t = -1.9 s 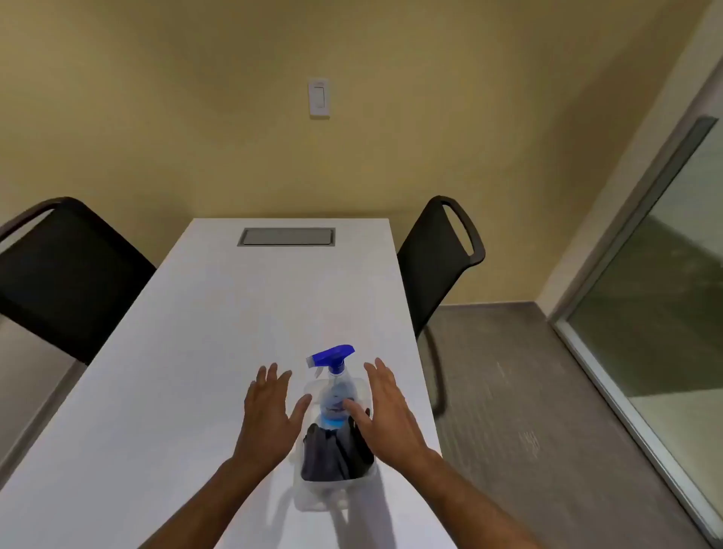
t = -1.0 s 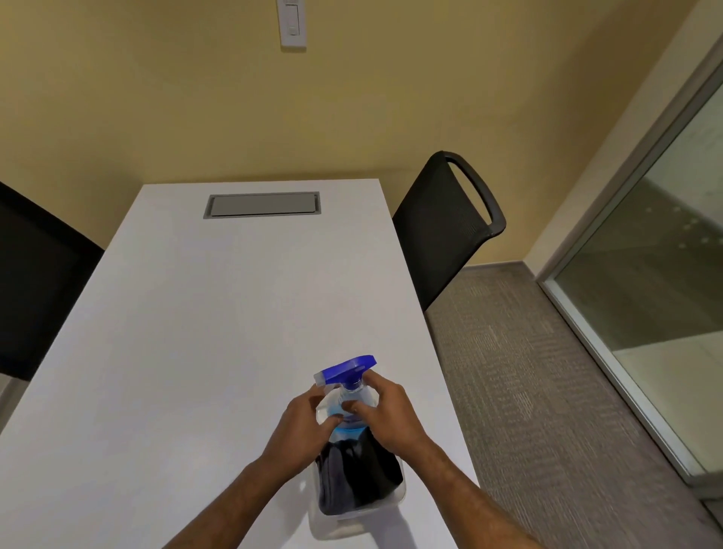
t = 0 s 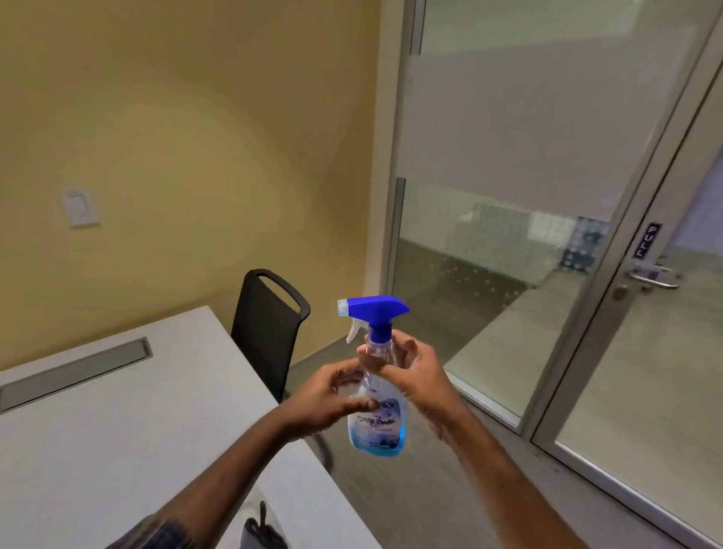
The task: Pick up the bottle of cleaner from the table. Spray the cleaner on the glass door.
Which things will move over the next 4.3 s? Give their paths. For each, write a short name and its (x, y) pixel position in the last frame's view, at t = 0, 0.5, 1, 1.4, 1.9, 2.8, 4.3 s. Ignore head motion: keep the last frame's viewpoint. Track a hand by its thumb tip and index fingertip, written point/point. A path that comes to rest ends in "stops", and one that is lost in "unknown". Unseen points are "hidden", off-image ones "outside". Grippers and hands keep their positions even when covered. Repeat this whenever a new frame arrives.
spray bottle with blue nozzle: (377, 385) (698, 409) outside outside outside outside outside
left hand: (376, 401)/(384, 371) (686, 433)/(691, 381) outside outside outside outside outside
right hand: (362, 356)/(366, 341) (685, 352)/(656, 330) outside outside outside outside outside

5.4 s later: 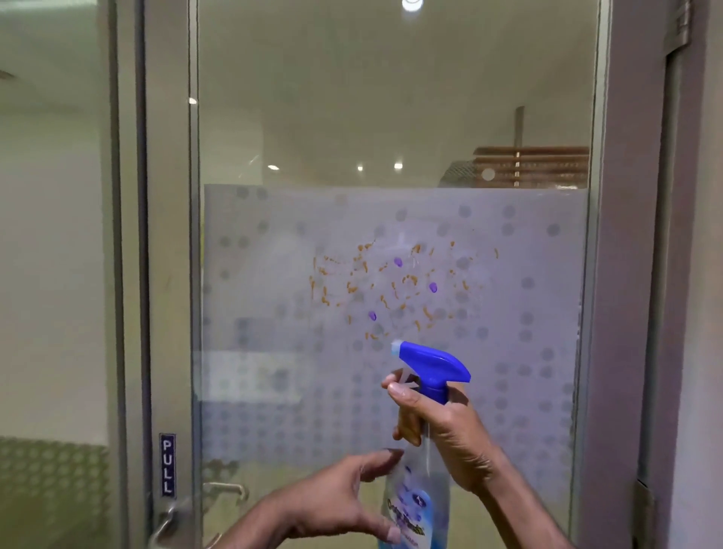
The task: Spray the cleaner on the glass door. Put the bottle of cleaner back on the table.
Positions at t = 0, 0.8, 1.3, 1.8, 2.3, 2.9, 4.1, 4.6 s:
spray bottle with blue nozzle: (423, 464) outside hidden hidden hidden hidden hidden hidden
left hand: (405, 526)/(407, 457) outside unknown
right hand: (391, 391)/(386, 390) outside unknown

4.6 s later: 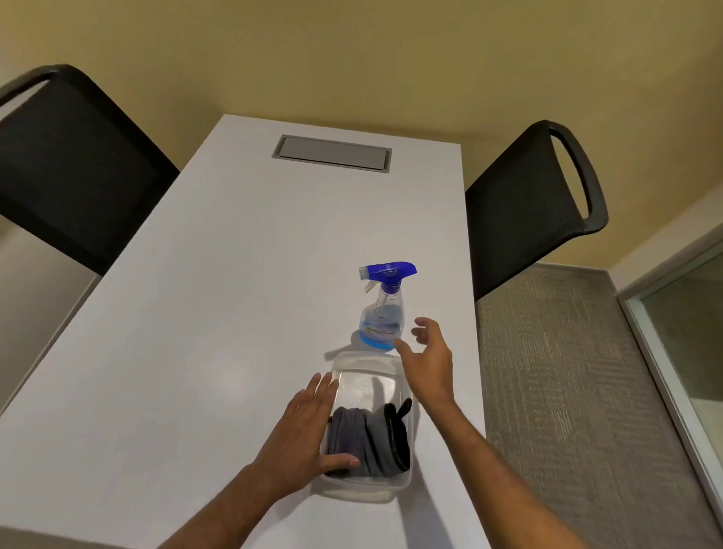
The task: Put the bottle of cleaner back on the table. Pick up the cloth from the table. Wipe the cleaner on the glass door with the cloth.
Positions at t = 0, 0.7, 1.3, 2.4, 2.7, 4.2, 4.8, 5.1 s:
dark gray cloth: (368, 441) (363, 442) (364, 442) (506, 486) outside hidden hidden hidden
left hand: (361, 456)/(335, 374) (365, 472)/(334, 389) (364, 471)/(333, 386) (424, 407)/(434, 341) outside unknown
right hand: (395, 340)/(415, 321) (371, 439)/(371, 406) (372, 423)/(372, 407) (544, 486)/(551, 448) outside unknown

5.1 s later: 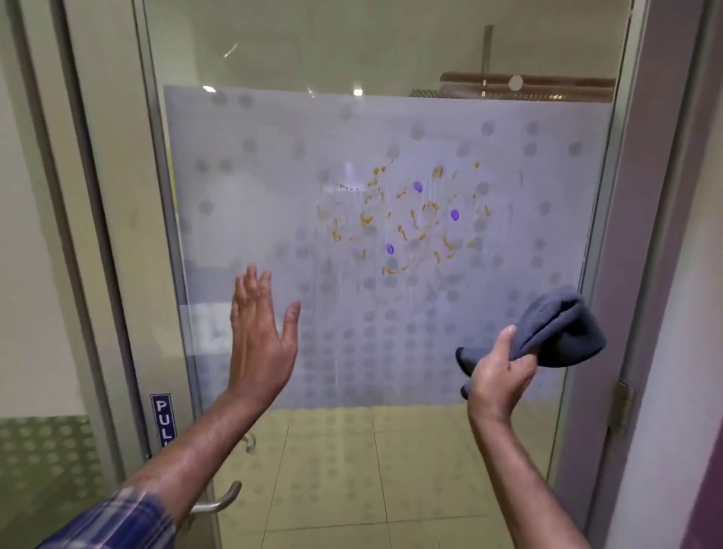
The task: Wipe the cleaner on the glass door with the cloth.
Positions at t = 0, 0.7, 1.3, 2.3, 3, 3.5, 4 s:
dark gray cloth: (540, 337) (425, 285) (425, 358) (348, 319) (440, 259) (373, 249) (477, 320)
left hand: (292, 304)/(263, 271) (266, 277)/(246, 245) (271, 273)/(250, 244) (259, 273)/(244, 245) (268, 274)/(250, 245) stops
right hand: (510, 326)/(516, 324) (367, 300)/(390, 258) (394, 356)/(406, 329) (304, 348)/(320, 303) (399, 222)/(441, 202) (312, 238)/(328, 194) (458, 276)/(496, 263)

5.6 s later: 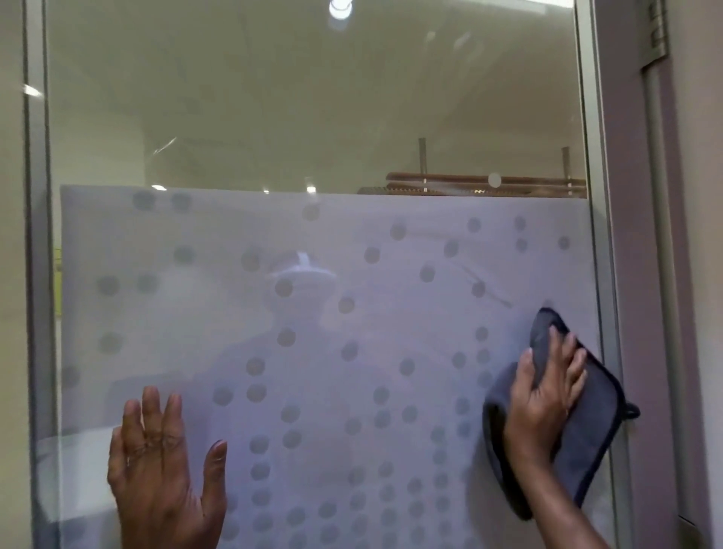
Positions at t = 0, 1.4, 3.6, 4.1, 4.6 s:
dark gray cloth: (554, 413) (459, 488) hidden outside outside
right hand: (528, 352)/(551, 335) (400, 453)/(416, 406) unknown

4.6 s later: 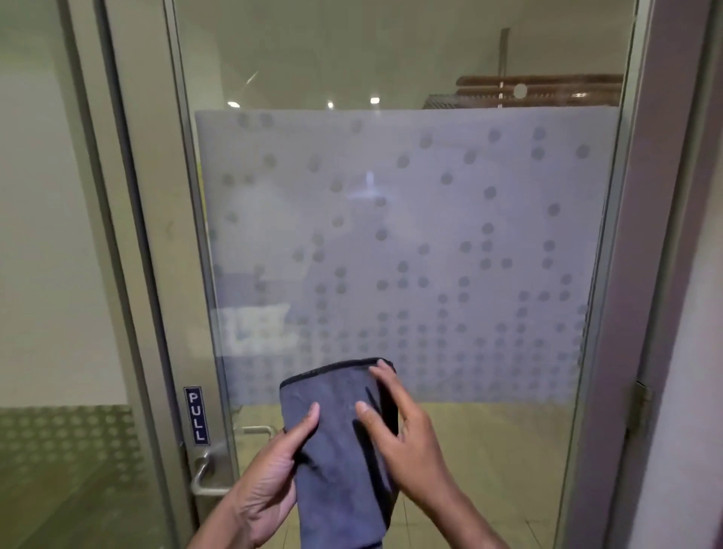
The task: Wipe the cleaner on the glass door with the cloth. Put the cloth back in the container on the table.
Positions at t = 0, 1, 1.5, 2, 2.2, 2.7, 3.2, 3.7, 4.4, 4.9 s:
dark gray cloth: (341, 453) outside hidden hidden hidden hidden hidden hidden hidden hidden
left hand: (323, 408)/(340, 409) outside unknown
right hand: (357, 403)/(368, 368) outside unknown

